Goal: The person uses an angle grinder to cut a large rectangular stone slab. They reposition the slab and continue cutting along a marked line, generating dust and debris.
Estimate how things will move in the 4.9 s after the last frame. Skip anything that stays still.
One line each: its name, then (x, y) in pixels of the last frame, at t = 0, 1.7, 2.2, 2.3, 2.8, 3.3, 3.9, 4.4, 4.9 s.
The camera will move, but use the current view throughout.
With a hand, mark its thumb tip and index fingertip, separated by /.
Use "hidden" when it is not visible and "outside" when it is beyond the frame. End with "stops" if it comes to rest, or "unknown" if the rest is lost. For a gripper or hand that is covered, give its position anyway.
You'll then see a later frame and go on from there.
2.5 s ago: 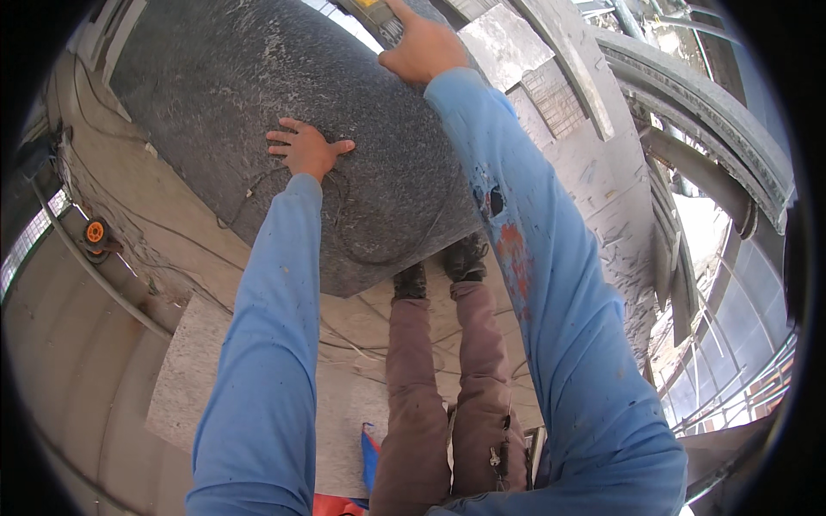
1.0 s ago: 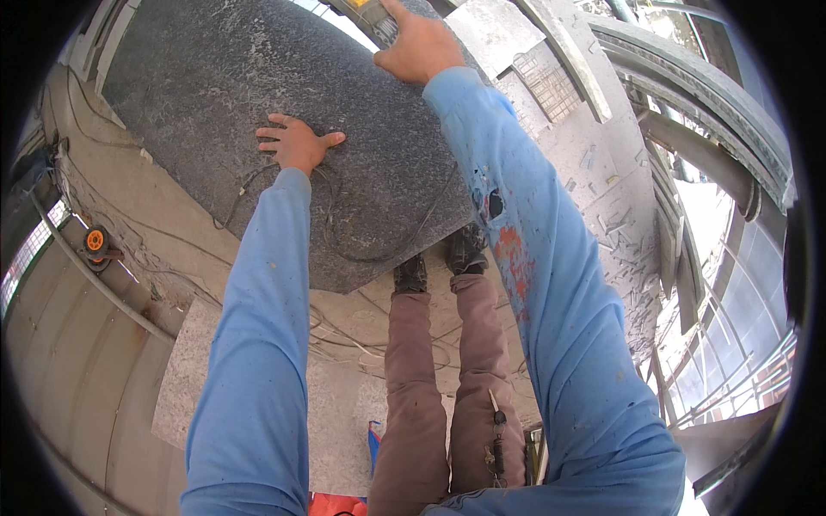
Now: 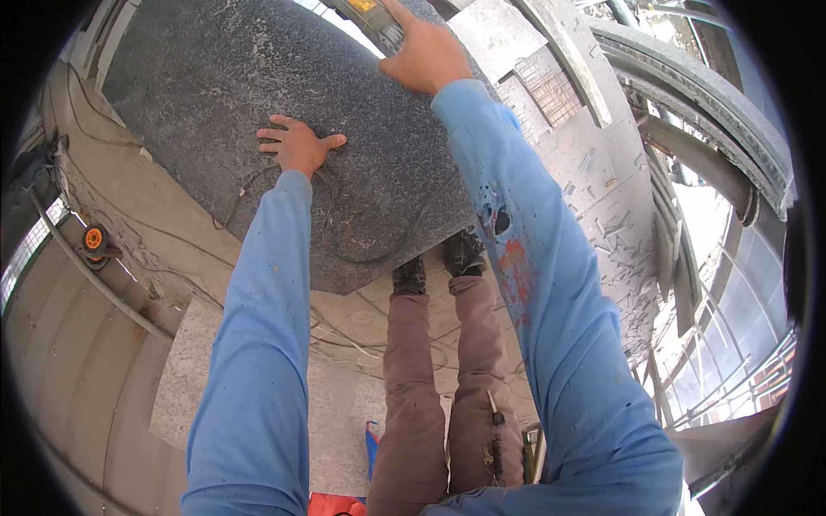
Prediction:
grey angle grinder with yellow label: (374, 18) (370, 16) (381, 26) (381, 26) (375, 23) (379, 27) (388, 33) (381, 27) (376, 22)
right hand: (390, 59)/outside (386, 45)/outside (401, 68)/(400, 5) (400, 67)/(400, 3) (391, 48)/outside (394, 57)/outside (409, 73)/(408, 11) (400, 58)/(397, 2) (387, 40)/outside

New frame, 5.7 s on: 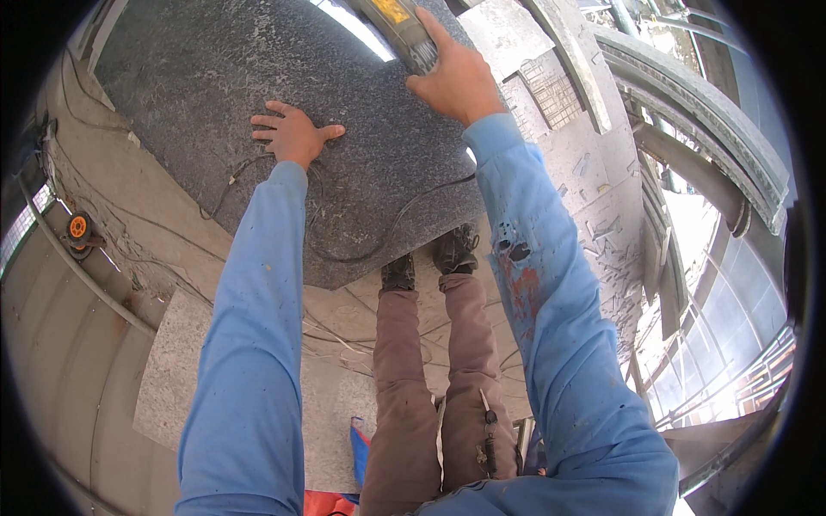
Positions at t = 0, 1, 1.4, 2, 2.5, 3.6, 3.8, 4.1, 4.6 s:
grey angle grinder with yellow label: (403, 28) (396, 23) (389, 17) (397, 20) (397, 23) (404, 30) (406, 32) (400, 26) (395, 21)
right hand: (419, 76)/(427, 9) (411, 61)/(417, 1) (403, 50)/outside (408, 57)/outside (414, 64)/(421, 3) (415, 74)/(425, 6) (420, 80)/(429, 13) (418, 68)/(422, 8) (408, 45)/outside

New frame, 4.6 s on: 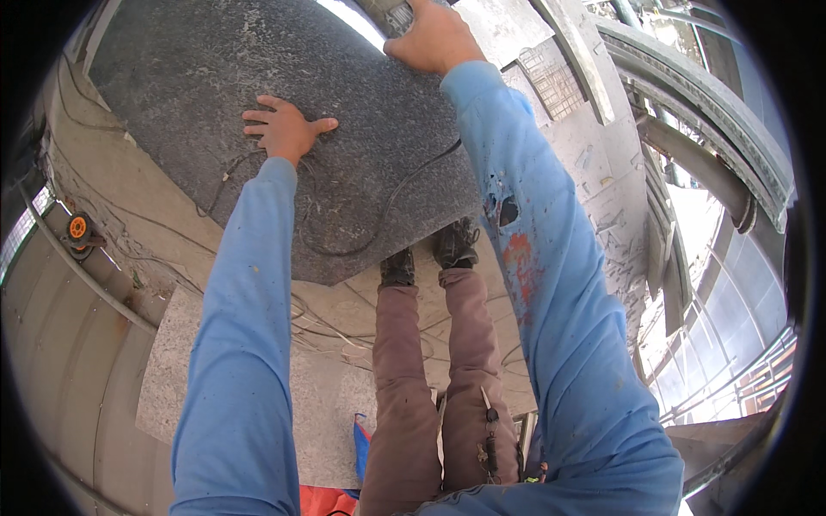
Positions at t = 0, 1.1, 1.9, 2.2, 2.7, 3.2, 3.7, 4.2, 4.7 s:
grey angle grinder with yellow label: (386, 10) (401, 27) (389, 15) (390, 14) (407, 29) (397, 21) (393, 19) (405, 28) (394, 21)
right hand: (400, 35)/outside (416, 76)/(425, 8) (403, 46)/outside (401, 45)/outside (418, 81)/(428, 13) (412, 61)/(418, 1) (404, 56)/outside (418, 81)/(429, 11) (410, 57)/outside

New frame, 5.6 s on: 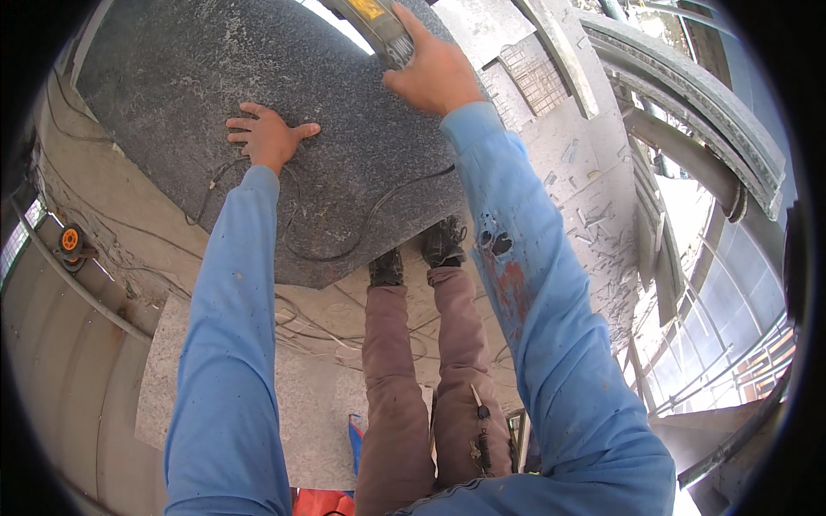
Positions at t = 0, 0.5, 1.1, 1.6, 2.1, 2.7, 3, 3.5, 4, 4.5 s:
left hand: (315, 128)/(240, 106) (315, 127)/(239, 107) (345, 165)/(307, 114) stops
right hand: (397, 71)/(404, 6) (385, 62)/outside (392, 78)/(401, 11) (401, 86)/(407, 18) (393, 74)/(401, 9) (388, 57)/outside (394, 72)/(402, 6) (403, 90)/(412, 21) (402, 76)/(407, 12) (392, 63)/(397, 4)

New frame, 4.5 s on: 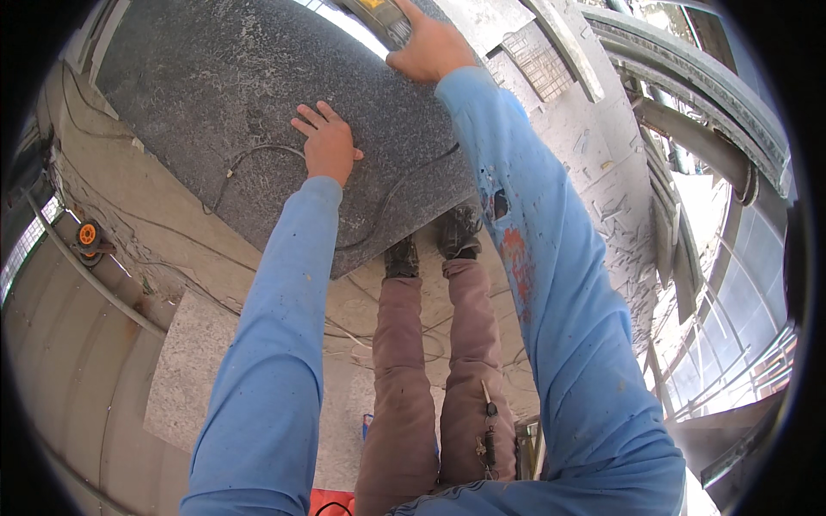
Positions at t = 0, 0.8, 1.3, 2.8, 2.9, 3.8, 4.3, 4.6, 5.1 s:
grey angle grinder with yellow label: (382, 17) (396, 29) (392, 22) (398, 32) (396, 29) (390, 24) (396, 34) (409, 42) (402, 33)
right hand: (400, 51)/outside (412, 80)/(417, 15) (410, 63)/(412, 4) (418, 80)/(424, 16) (416, 78)/(423, 15) (405, 60)/(409, 1) (417, 78)/(419, 12) (424, 96)/(428, 28) (419, 83)/(423, 19)

